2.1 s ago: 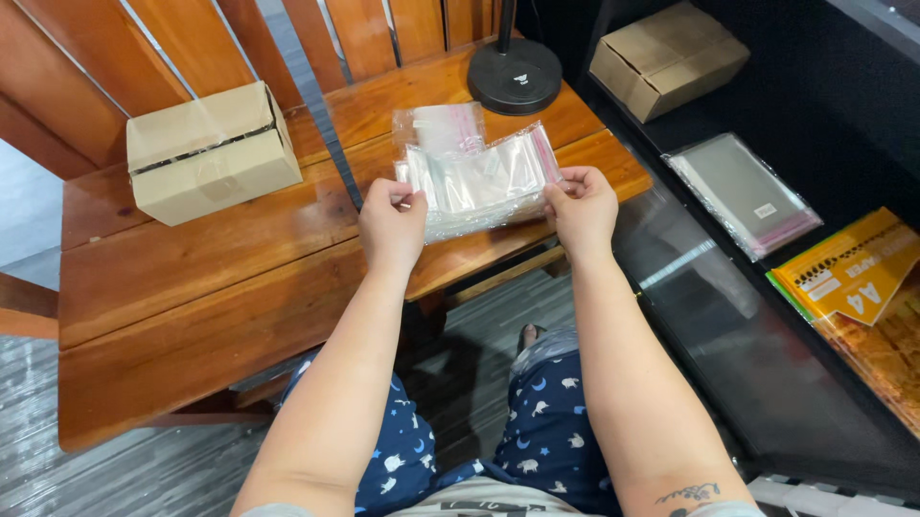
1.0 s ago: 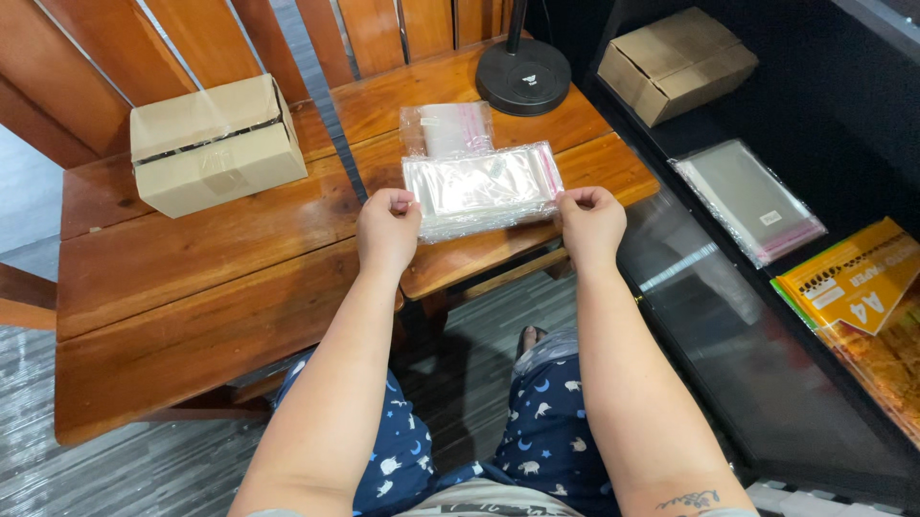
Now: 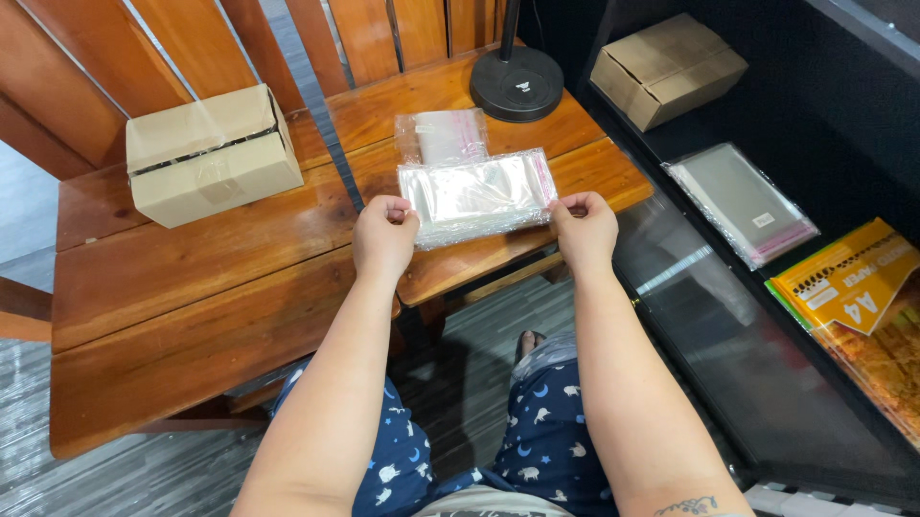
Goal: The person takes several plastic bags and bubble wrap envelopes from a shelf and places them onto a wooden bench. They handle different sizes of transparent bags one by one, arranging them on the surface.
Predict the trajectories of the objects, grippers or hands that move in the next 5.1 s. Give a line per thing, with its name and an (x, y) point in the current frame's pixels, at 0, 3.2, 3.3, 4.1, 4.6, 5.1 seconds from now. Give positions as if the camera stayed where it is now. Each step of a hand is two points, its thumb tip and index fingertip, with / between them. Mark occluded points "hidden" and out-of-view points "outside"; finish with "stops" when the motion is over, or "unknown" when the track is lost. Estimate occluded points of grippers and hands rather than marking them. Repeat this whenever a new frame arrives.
left hand: (415, 220)/(411, 213) (457, 210)/(447, 213) (495, 218)/(485, 220) (672, 219)/(667, 216) (693, 200)/(673, 165) (690, 201)/(677, 175)
right hand: (553, 207)/(560, 206) outside outside (735, 270)/(734, 262) (721, 264)/(769, 271) (726, 263)/(765, 266)

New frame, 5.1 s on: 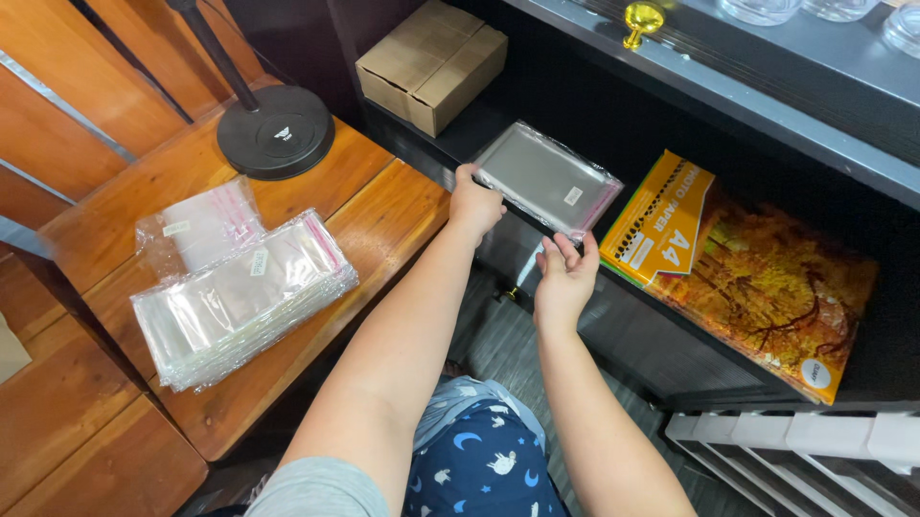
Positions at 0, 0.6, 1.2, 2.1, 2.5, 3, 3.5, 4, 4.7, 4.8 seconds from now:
clear plastic bag pack with pink strip: (549, 178) (553, 185) (512, 224) (293, 239) (238, 267) (234, 287) (236, 285) stops
left hand: (496, 197)/(477, 172) (493, 190)/(483, 185) (456, 239)/(444, 225) (206, 326)/(180, 299) (172, 357)/(144, 339) (156, 382)/(134, 364) (166, 377)/(148, 366) (171, 384)/(164, 368) (151, 382)/(154, 370) (153, 379)/(153, 368)
right hand: (552, 247)/(588, 235) (560, 244)/(558, 239) (550, 251)/(553, 257) (353, 263)/(366, 233) (303, 270)/(308, 246) (310, 282)/(327, 252) (317, 278)/(317, 265) (320, 285)/(320, 273) (324, 279)/(323, 266) (326, 279)/(326, 267)

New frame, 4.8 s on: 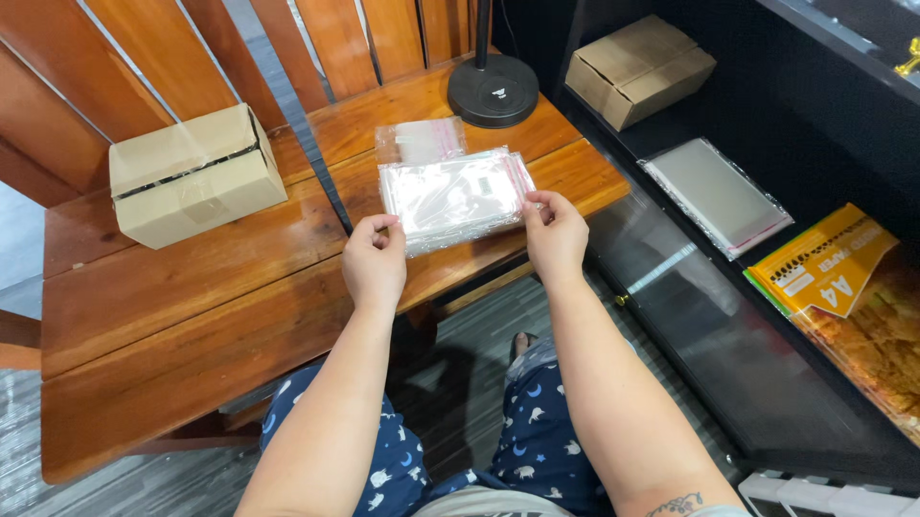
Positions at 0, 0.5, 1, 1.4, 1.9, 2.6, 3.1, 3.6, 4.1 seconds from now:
wide clear plastic bag pack with pink strip: (716, 197) (716, 197) (716, 197) (716, 197) (719, 198) (712, 201) (705, 210) (703, 208) (685, 174)
left hand: (398, 231)/(397, 225) (399, 233)/(399, 228) (527, 232)/(528, 226) (653, 223)/(650, 213) (706, 217)/(680, 190) (692, 223)/(675, 211) (668, 231)/(653, 222) (678, 207)/(656, 204) (662, 185)/(640, 178)
right hand: (529, 206)/(530, 198) (530, 207)/(532, 200) (639, 221)/(639, 215) (703, 260)/(740, 258) (701, 259)/(748, 263) (712, 265)/(739, 264) (726, 270)/(722, 279) (710, 266)/(718, 269) (705, 248)/(713, 248)

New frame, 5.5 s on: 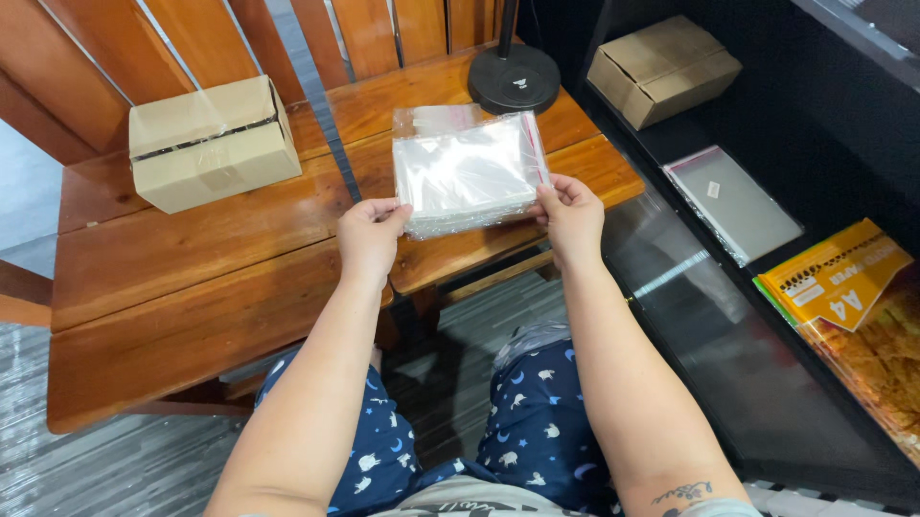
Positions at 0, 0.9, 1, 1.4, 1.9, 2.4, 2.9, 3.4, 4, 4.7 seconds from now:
clear plastic bag pack with white label: (733, 204) (733, 204) (733, 204) (733, 204) (733, 204) (733, 204) (733, 204) (733, 204) (729, 211) (701, 219)
left hand: (410, 206)/(400, 201) (405, 213)/(399, 209) (406, 214)/(401, 210) (407, 216)/(401, 213) (406, 214)/(398, 209) (402, 210)/(378, 189) (608, 218)/(605, 209) (707, 223)/(689, 207) (740, 218)/(700, 208) (690, 231)/(675, 222)
right hand: (540, 187)/(543, 179) (549, 194)/(556, 183) (549, 195)/(555, 185) (547, 199)/(553, 188) (548, 198)/(554, 187) (581, 195)/(582, 190) (707, 270)/(711, 266) (718, 271)/(752, 267) (722, 270)/(741, 261) (714, 283)/(718, 273)

